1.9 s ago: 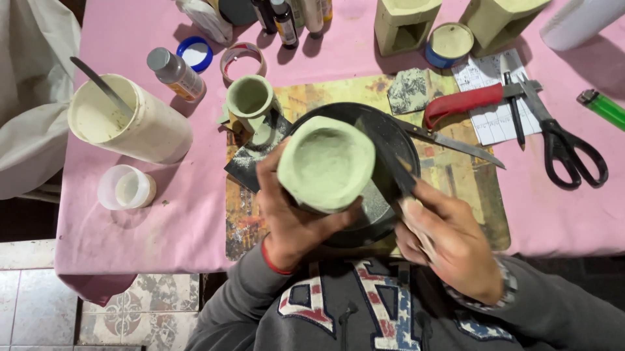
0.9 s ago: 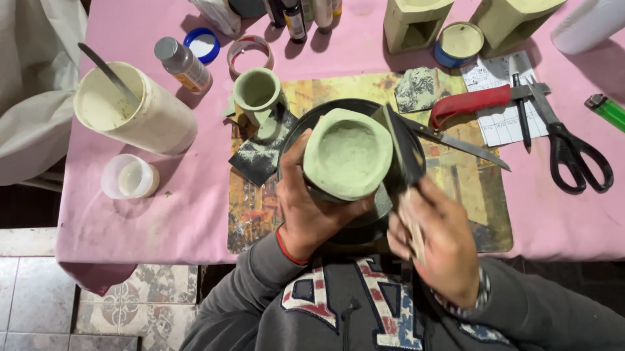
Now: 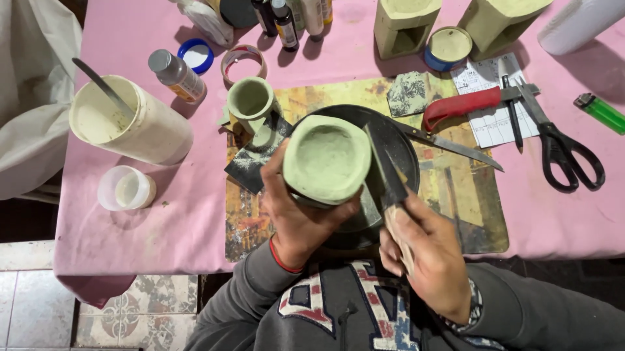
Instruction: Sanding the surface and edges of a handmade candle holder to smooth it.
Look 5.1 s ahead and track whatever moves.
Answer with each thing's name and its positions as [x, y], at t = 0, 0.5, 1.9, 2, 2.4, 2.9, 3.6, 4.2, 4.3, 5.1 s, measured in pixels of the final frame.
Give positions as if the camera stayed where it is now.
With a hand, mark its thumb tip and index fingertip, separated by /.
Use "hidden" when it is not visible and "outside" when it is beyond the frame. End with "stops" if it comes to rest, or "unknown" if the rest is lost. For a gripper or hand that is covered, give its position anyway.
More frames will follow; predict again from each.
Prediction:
pale green candle holder: [326, 161] [328, 169] [325, 170] [326, 171] [302, 165] [305, 169] [308, 168] [303, 168] [312, 176] [311, 182]
wooden stick wrapped in black sandpaper: [388, 183] [384, 169] [386, 166] [374, 176] [387, 180] [358, 185] [356, 173] [353, 182] [356, 161] [357, 168]
left hand: [358, 196]/[288, 143] [362, 210]/[292, 152] [329, 179]/[303, 144] [327, 178]/[307, 144] [274, 159]/[299, 146] [282, 155]/[307, 147] [289, 155]/[313, 150] [289, 155]/[306, 140] [300, 157]/[311, 141] [301, 162]/[320, 143]
right hand: [401, 216]/[383, 191] [393, 202]/[382, 200] [404, 196]/[386, 165] [387, 210]/[377, 169] [398, 230]/[396, 189] [382, 232]/[367, 192] [381, 219]/[362, 177] [379, 228]/[360, 193] [379, 202]/[361, 163] [380, 218]/[365, 178]

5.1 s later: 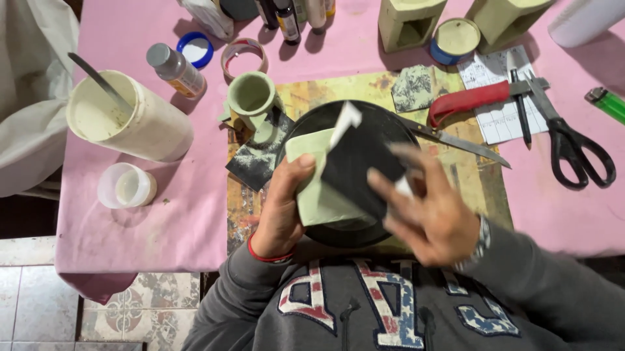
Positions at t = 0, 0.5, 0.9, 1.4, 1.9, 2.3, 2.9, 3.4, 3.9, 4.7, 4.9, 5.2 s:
pale green candle holder: [316, 179] [315, 177] [326, 175] [332, 188] [313, 175] [318, 179] [342, 183] [350, 192] [333, 205] [331, 201] [345, 202] [357, 196]
wooden stick wrapped in black sandpaper: [364, 166] [366, 173] [410, 150] [368, 144] [363, 176] [405, 171] [397, 178] [398, 175] [389, 186] [393, 193] [386, 167] [392, 160]
left hand: [307, 159]/[326, 140] [301, 160]/[327, 148] [295, 159]/[328, 150] [301, 157]/[343, 151] [284, 154]/[330, 143] [277, 183]/[311, 157] [366, 225]/[310, 148] [363, 229]/[325, 153] [334, 249]/[315, 159] [331, 239]/[311, 158] [343, 241]/[327, 157] [360, 235]/[332, 157]
right hand: [387, 216]/[373, 176] [396, 216]/[376, 179] [431, 190]/[416, 147] [391, 196]/[382, 152] [385, 232]/[377, 185] [435, 205]/[409, 167] [414, 217]/[394, 176] [418, 211]/[395, 176] [415, 224]/[389, 196] [421, 224]/[400, 186] [411, 200]/[395, 162] [412, 195]/[392, 164]

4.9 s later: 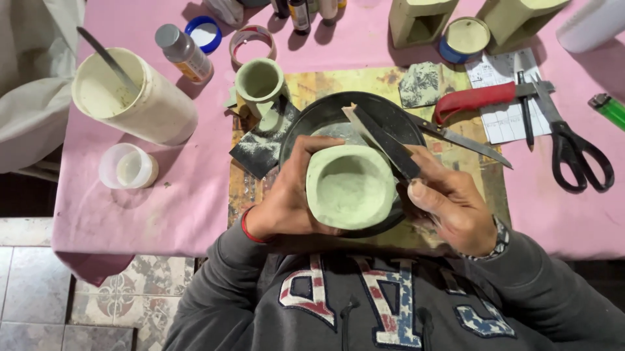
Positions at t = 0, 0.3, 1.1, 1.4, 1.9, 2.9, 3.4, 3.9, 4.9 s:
pale green candle holder: [351, 187] [362, 182] [354, 170] [353, 169] [350, 177] [358, 177] [347, 180] [327, 179] [336, 163]
wooden stick wrapped in black sandpaper: [393, 156] [399, 149] [399, 148] [399, 144] [399, 160] [401, 150] [403, 146] [407, 160] [397, 171]
left hand: [347, 226]/[335, 142] [363, 222]/[341, 142] [371, 204]/[324, 134] [370, 203]/[321, 134] [355, 223]/[330, 141] [374, 213]/[327, 141] [362, 226]/[321, 148] [349, 212]/[297, 148] [361, 190]/[306, 134]
right hand: [416, 189]/[402, 152] [417, 184]/[399, 154] [416, 189]/[396, 162] [414, 183]/[392, 151] [417, 200]/[394, 163] [417, 189]/[398, 154] [439, 171]/[404, 148] [450, 174]/[411, 163] [425, 208]/[403, 170]

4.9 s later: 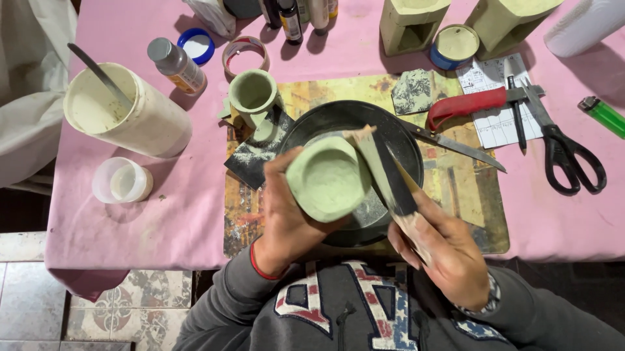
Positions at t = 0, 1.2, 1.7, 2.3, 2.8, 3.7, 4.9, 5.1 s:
pale green candle holder: [328, 179] [331, 177] [340, 190] [330, 181] [335, 188] [318, 171] [328, 188] [313, 181]
wooden stick wrapped in black sandpaper: [390, 185] [390, 173] [389, 170] [380, 169] [376, 168] [380, 181] [373, 167] [378, 195]
left hand: [354, 205]/[298, 152] [357, 204]/[298, 151] [364, 220]/[311, 159] [360, 211]/[295, 156] [365, 215]/[303, 159] [353, 194]/[281, 149] [350, 226]/[299, 155] [342, 215]/[287, 149]
right hand: [418, 222]/[396, 183] [424, 211]/[395, 185] [422, 207]/[398, 173] [403, 204]/[382, 173] [393, 202]/[373, 175] [399, 213]/[375, 189] [392, 207]/[371, 171] [401, 232]/[384, 202]

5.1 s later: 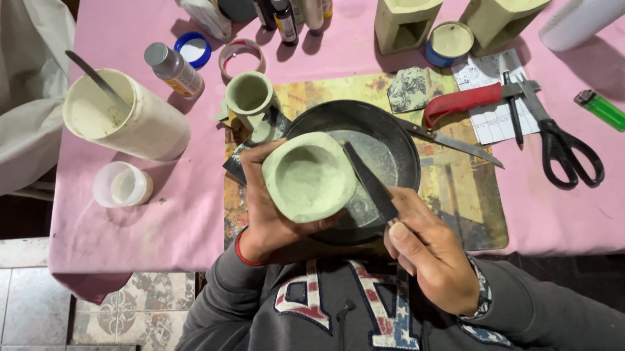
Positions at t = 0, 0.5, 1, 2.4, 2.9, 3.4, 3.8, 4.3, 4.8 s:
pale green candle holder: [310, 177] [332, 187] [323, 180] [334, 183] [316, 174] [340, 187] [341, 182] [325, 189] [321, 177]
wooden stick wrapped in black sandpaper: [375, 190] [371, 156] [379, 183] [376, 163] [378, 191] [379, 162] [376, 152] [382, 182] [374, 177]
left hand: [339, 211]/[283, 146] [358, 221]/[302, 155] [348, 218]/[294, 149] [360, 218]/[307, 151] [344, 205]/[290, 145] [361, 221]/[316, 151] [365, 213]/[317, 147] [342, 228]/[309, 150] [340, 220]/[301, 143]
right hand: [398, 227]/[381, 198] [391, 196]/[371, 169] [398, 221]/[378, 185] [397, 201]/[376, 176] [402, 226]/[378, 210] [401, 199]/[379, 180] [396, 190]/[374, 169] [411, 215]/[389, 183] [395, 211]/[378, 187]

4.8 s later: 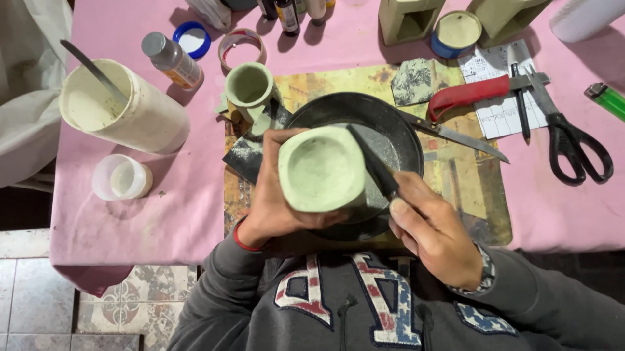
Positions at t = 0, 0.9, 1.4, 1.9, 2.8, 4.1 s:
pale green candle holder: [322, 171] [325, 159] [312, 157] [294, 151] [287, 115] [287, 120]
wooden stick wrapped in black sandpaper: [377, 171] [375, 150] [380, 174] [407, 155] [348, 137] [340, 128]
left hand: [341, 214]/[302, 136] [362, 185]/[294, 138] [349, 182]/[279, 134] [313, 199]/[286, 123] [315, 151]/[261, 91] [313, 160]/[262, 93]
right hand: [397, 206]/[381, 181] [392, 187]/[371, 180] [405, 213]/[382, 193] [437, 190]/[418, 155] [363, 169]/[352, 144] [356, 162]/[342, 130]

